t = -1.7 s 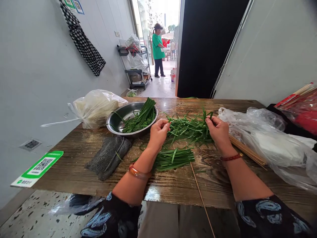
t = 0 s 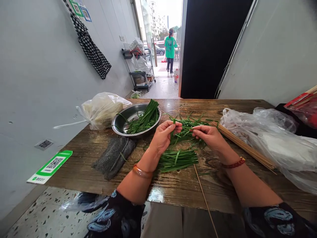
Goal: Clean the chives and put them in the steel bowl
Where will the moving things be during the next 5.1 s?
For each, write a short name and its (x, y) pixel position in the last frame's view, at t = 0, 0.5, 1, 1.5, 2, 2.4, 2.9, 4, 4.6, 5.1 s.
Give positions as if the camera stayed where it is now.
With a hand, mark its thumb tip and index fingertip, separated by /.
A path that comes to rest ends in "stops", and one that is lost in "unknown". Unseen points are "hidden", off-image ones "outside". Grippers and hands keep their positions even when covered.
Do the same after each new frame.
small bunch of chive leaves: (175, 124) (173, 125) (183, 133) (187, 135) (187, 135) (188, 134) (171, 124) (166, 122) stops
left hand: (178, 125)/(178, 125) (176, 126)/(174, 125) (185, 132)/(184, 132) (190, 135)/(190, 136) (190, 136)/(191, 137) (189, 135)/(190, 136) (172, 123)/(172, 124) (167, 122)/(168, 124) stops
right hand: (192, 131)/(190, 131) (208, 119)/(206, 118) (186, 138)/(184, 138) (189, 132)/(191, 133) (188, 132)/(188, 131) (189, 132)/(190, 134) (197, 127)/(194, 123) (194, 125)/(194, 125) (192, 120)/(189, 117) (193, 113)/(194, 112)

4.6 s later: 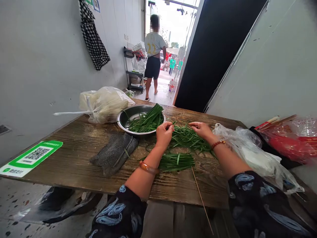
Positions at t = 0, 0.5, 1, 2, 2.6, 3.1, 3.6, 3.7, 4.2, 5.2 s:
small bunch of chive leaves: (173, 125) (173, 126) (175, 126) (177, 128) (182, 133) (183, 134) (188, 137) stops
left hand: (173, 126)/(174, 127) (174, 126)/(175, 128) (175, 127)/(176, 127) (178, 129)/(178, 129) (185, 132)/(181, 132) (187, 132)/(183, 133) (190, 135)/(186, 136) (192, 136)/(187, 137) (194, 138)/(191, 139) (192, 136)/(188, 142)
right hand: (192, 128)/(189, 125) (193, 122)/(193, 122) (201, 131)/(196, 129) (188, 136)/(185, 136) (187, 142)/(183, 131) (190, 137)/(187, 130) (191, 137)/(189, 137) (190, 137)/(189, 138) (192, 136)/(192, 136) (192, 137)/(190, 137)

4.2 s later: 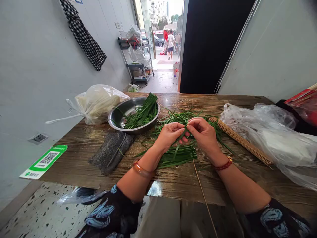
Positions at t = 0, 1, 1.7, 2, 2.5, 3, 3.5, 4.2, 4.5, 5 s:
small bunch of chive leaves: (185, 130) (184, 129) (170, 119) (171, 120) (175, 122) (175, 122) (180, 126) (186, 131) (178, 124) (176, 122)
left hand: (189, 129)/(187, 130) (187, 127)/(184, 134) (170, 118)/(173, 120) (171, 119)/(173, 122) (176, 121)/(177, 125) (176, 122)/(178, 125) (181, 124)/(182, 128) (187, 129)/(186, 135) (180, 123)/(180, 126) (177, 121)/(177, 124)
right hand: (188, 126)/(188, 126) (188, 128)/(185, 128) (210, 115)/(206, 113) (209, 121)/(206, 121) (206, 118)/(202, 118) (202, 121)/(199, 121) (186, 131)/(185, 133) (192, 126)/(193, 127) (209, 118)/(207, 119) (208, 131)/(206, 130)

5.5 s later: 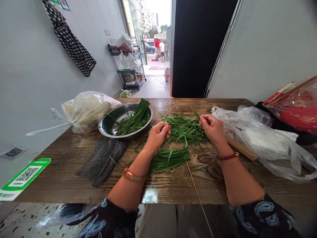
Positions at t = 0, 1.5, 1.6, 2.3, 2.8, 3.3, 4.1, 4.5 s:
small bunch of chive leaves: (168, 127) (177, 132) (179, 131) (179, 129) (177, 130) (178, 133) (175, 134) (178, 133)
left hand: (171, 126)/(170, 130) (175, 130)/(175, 135) (176, 130)/(176, 134) (178, 130)/(176, 133) (175, 131)/(175, 136) (177, 133)/(178, 137) (177, 132)/(178, 138) (180, 132)/(180, 139)
right hand: (200, 119)/(197, 120) (180, 130)/(179, 132) (180, 130)/(179, 131) (180, 126)/(179, 127) (182, 126)/(179, 129) (179, 132)/(177, 131) (178, 134)/(176, 136) (180, 133)/(178, 132)

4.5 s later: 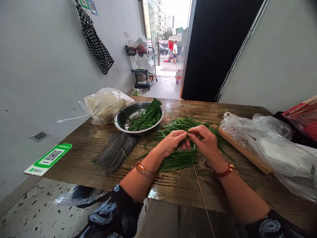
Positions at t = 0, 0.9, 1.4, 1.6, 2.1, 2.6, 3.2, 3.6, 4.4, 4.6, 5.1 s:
left hand: (190, 133)/(190, 140) (187, 131)/(183, 136) (188, 132)/(185, 137) (188, 132)/(185, 138) (188, 132)/(185, 137) (190, 133)/(187, 139) (189, 131)/(188, 139) (190, 133)/(189, 139) (189, 132)/(187, 139) (188, 132)/(186, 140) (189, 135)/(189, 139)

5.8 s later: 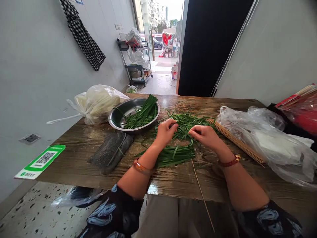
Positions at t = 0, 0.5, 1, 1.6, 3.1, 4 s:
aligned bundle of chives: (175, 155) (176, 156) (176, 148) stops
bamboo skewer: (203, 195) (207, 194) (205, 177) hidden hidden hidden
small bunch of chive leaves: (177, 124) (176, 125) (179, 128) (181, 129) stops
left hand: (178, 125)/(178, 126) (179, 125)/(177, 125) (180, 128)/(179, 128) (182, 128)/(181, 128) (183, 128)/(182, 129) (181, 130)/(183, 132)
right hand: (190, 132)/(190, 135) (184, 142)/(185, 144) (182, 131)/(182, 136) (184, 131)/(181, 130) (186, 131)/(182, 128) (186, 131)/(183, 123)

